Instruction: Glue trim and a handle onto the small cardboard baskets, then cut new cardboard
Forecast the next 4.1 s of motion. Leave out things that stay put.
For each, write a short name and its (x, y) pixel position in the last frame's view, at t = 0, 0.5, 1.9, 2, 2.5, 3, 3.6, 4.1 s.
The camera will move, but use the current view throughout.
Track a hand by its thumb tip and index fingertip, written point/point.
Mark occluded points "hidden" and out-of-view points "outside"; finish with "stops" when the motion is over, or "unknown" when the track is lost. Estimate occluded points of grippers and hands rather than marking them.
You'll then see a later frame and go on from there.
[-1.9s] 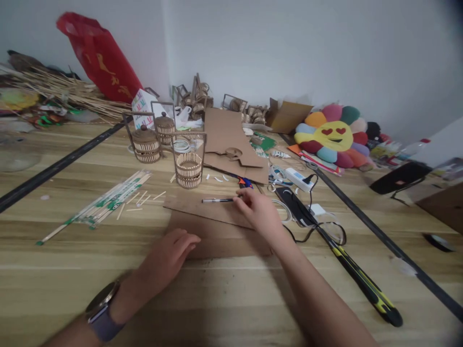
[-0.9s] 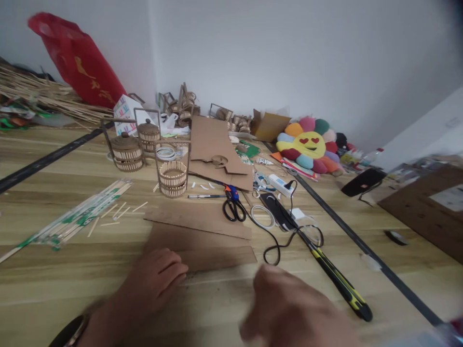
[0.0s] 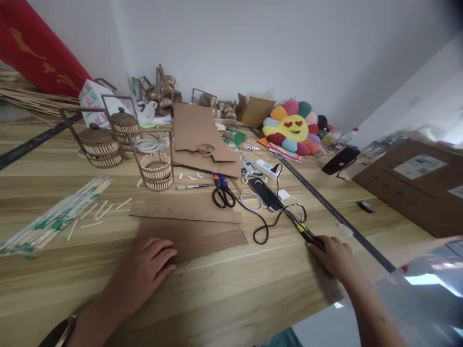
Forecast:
yellow and black utility knife: (307, 234) (269, 237) (234, 222) (234, 226) (229, 242) (230, 240) (233, 249) (232, 246)
left hand: (172, 259)/(176, 254) (173, 253)/(173, 241) (165, 251)/(170, 247) (167, 252)/(171, 246) (170, 254)/(174, 253) (170, 254)/(176, 250) (176, 245)/(176, 248) (188, 234)/(187, 217)
right hand: (310, 243)/(313, 242) (273, 213)/(262, 226) (236, 214)/(227, 206) (234, 218)/(224, 212) (223, 237)/(217, 233) (219, 223)/(216, 229) (220, 231)/(213, 229) (222, 219)/(213, 226)

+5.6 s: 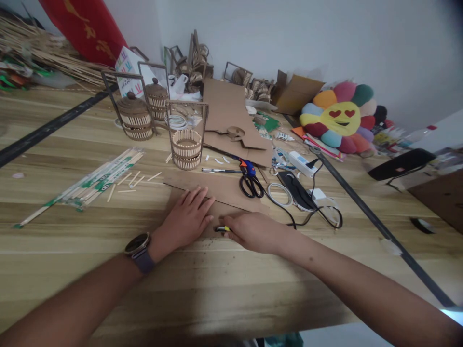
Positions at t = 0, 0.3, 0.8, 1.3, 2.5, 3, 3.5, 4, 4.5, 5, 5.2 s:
yellow and black utility knife: (227, 228) (226, 229) (223, 230) (219, 231) (217, 229) (218, 230) (225, 231) (232, 232) (238, 232) (242, 233) (245, 234)

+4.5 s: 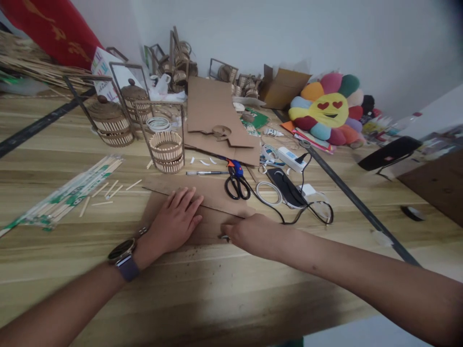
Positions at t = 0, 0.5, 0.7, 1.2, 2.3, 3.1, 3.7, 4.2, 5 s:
yellow and black utility knife: (226, 237) (229, 238) (232, 239) (242, 238) (258, 239) (231, 237) (200, 237) (212, 238) (256, 239)
left hand: (199, 214)/(202, 198) (199, 215)/(202, 199) (199, 215)/(201, 198) (199, 215)/(201, 198) (199, 216)/(201, 199) (192, 208)/(196, 194) (190, 205)/(195, 193) (197, 212)/(199, 196) (197, 213)/(199, 198)
right hand: (238, 233)/(231, 237) (246, 233)/(235, 237) (247, 234)/(238, 237) (259, 233)/(249, 235) (270, 235)/(263, 237) (231, 240)/(230, 233) (215, 236)/(211, 239) (228, 234)/(220, 235) (272, 234)/(261, 235)

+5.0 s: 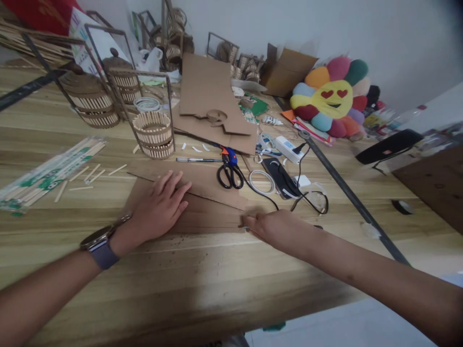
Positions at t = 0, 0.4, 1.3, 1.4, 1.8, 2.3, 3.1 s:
yellow and black utility knife: (246, 228) (252, 228) (211, 226) (195, 226) (172, 226) (170, 226) (169, 229)
left hand: (185, 201)/(189, 186) (185, 202)/(190, 186) (159, 206)/(167, 187) (162, 207)/(169, 189) (162, 207)/(176, 191) (165, 209)/(176, 192) (165, 211)/(176, 194)
right hand: (262, 224)/(252, 225) (258, 228)/(256, 227) (210, 232)/(212, 225) (194, 233)/(200, 225) (175, 231)/(184, 224) (174, 231)/(180, 225) (186, 225)/(179, 227)

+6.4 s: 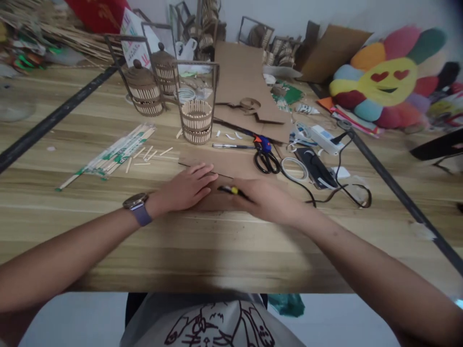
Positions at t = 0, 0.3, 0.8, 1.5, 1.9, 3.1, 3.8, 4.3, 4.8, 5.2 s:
yellow and black utility knife: (235, 191) (206, 201) (198, 204) (194, 205) (195, 206) (243, 206) (191, 206) (193, 207) (194, 207) (229, 204)
left hand: (210, 188)/(217, 177) (208, 187)/(217, 178) (208, 188)/(217, 177) (214, 182)/(215, 177) (214, 189)/(226, 181) stops
right hand: (227, 197)/(220, 192) (207, 207)/(211, 200) (203, 204)/(205, 197) (208, 201)/(206, 205) (214, 201)/(207, 199) (243, 205)/(244, 205) (207, 201)/(204, 201) (205, 203)/(200, 204) (212, 200)/(208, 201) (232, 203)/(230, 203)

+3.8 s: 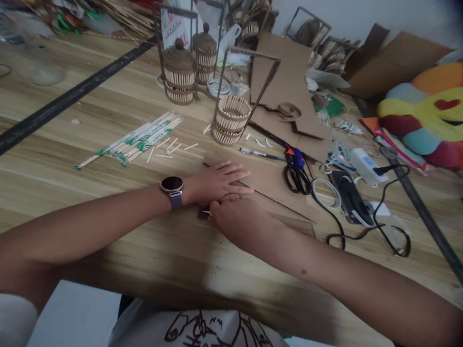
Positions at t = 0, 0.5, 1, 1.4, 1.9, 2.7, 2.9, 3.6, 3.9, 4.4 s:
yellow and black utility knife: (208, 213) (209, 214) (210, 215) (250, 220) (205, 213) (214, 215) (228, 219) (258, 224) (290, 229) (277, 193)
left hand: (235, 197)/(249, 191) (233, 196)/(249, 192) (233, 199)/(248, 193) (236, 199)/(249, 193) (233, 197)/(250, 192) (235, 198)/(249, 193) (236, 199)/(249, 193) (236, 198)/(248, 193) (234, 197)/(249, 192) (240, 227)/(245, 210)
right hand: (226, 212)/(222, 210) (225, 214)/(217, 211) (232, 212)/(225, 210) (254, 220)/(250, 218) (225, 211)/(222, 214) (237, 213)/(228, 209) (251, 215)/(239, 215) (268, 222)/(265, 222) (295, 232)/(297, 230) (273, 199)/(272, 193)

